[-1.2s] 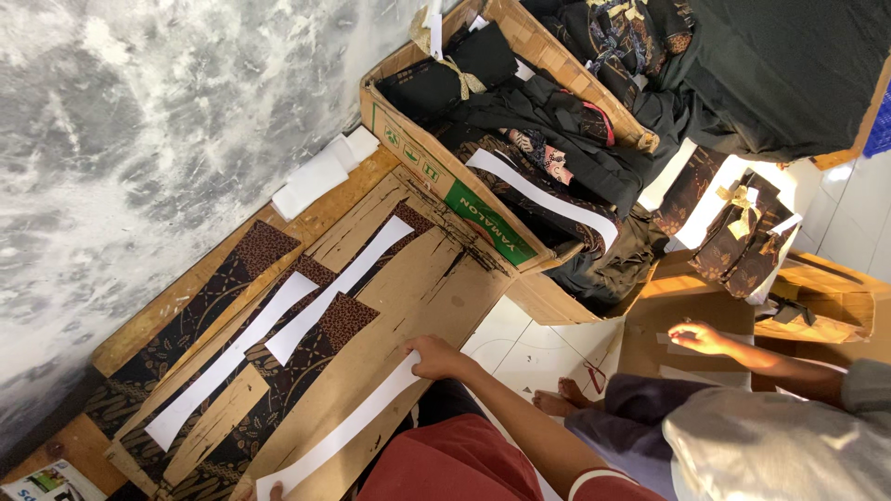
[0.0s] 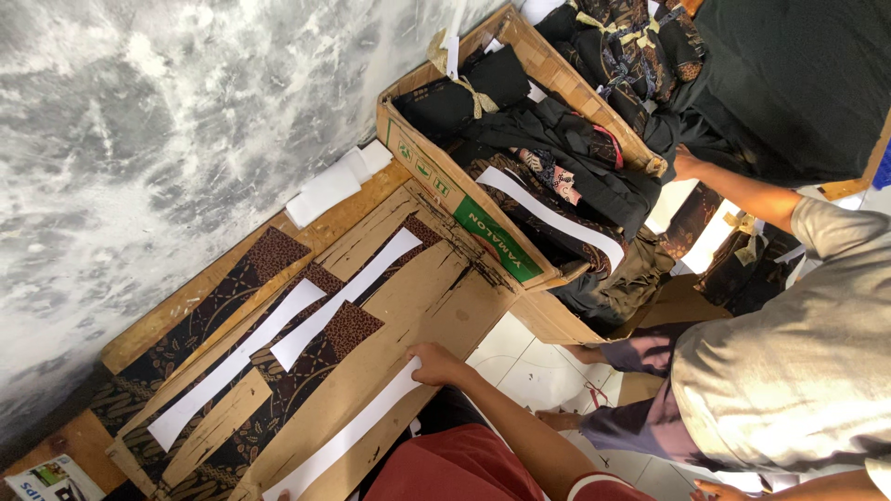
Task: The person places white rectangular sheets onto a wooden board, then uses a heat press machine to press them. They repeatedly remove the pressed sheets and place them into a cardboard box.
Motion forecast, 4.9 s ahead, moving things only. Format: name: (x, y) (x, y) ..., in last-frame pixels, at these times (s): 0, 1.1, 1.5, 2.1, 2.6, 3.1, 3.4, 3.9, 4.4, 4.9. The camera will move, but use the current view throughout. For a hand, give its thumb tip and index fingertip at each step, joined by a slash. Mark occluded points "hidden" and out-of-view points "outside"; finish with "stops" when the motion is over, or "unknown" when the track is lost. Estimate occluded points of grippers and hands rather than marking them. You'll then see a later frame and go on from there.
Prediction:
long curved white interfacing strip: (344, 438) (348, 435) (345, 437) (344, 435) (345, 435) (346, 439) (355, 452) (365, 449) (338, 436) (344, 436)
left hand: (281, 457)/(262, 467) (284, 465)/(261, 474) (282, 466)/(260, 474) (281, 466)/(258, 474) (284, 462)/(262, 470) (280, 488)/(264, 493) outside outside outside outside
right hand: (417, 375)/(409, 362) (417, 371)/(412, 358) (411, 372)/(406, 357) (413, 371)/(409, 356) (414, 371)/(411, 357) (409, 370)/(406, 360) (420, 382)/(409, 367) (425, 384)/(422, 374) (394, 368)/(395, 360) (399, 365)/(399, 355)

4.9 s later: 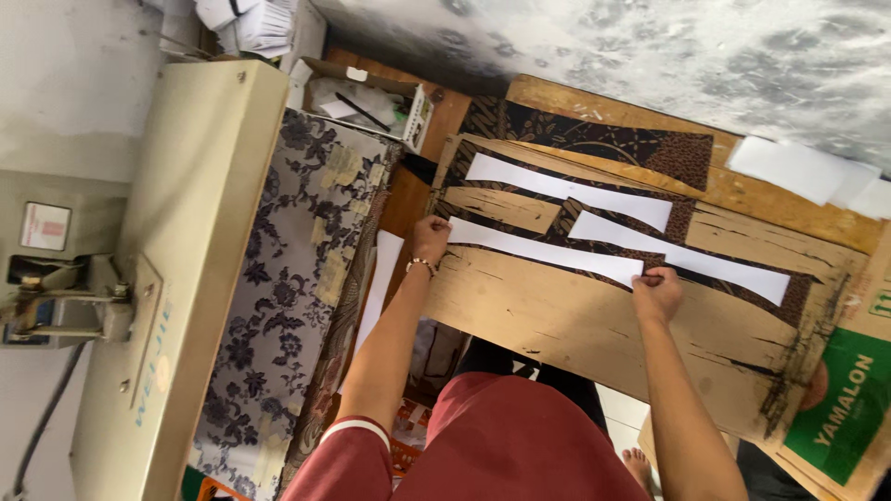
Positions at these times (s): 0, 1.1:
left hand: (450, 223)/(447, 224) (455, 206)/(455, 206)

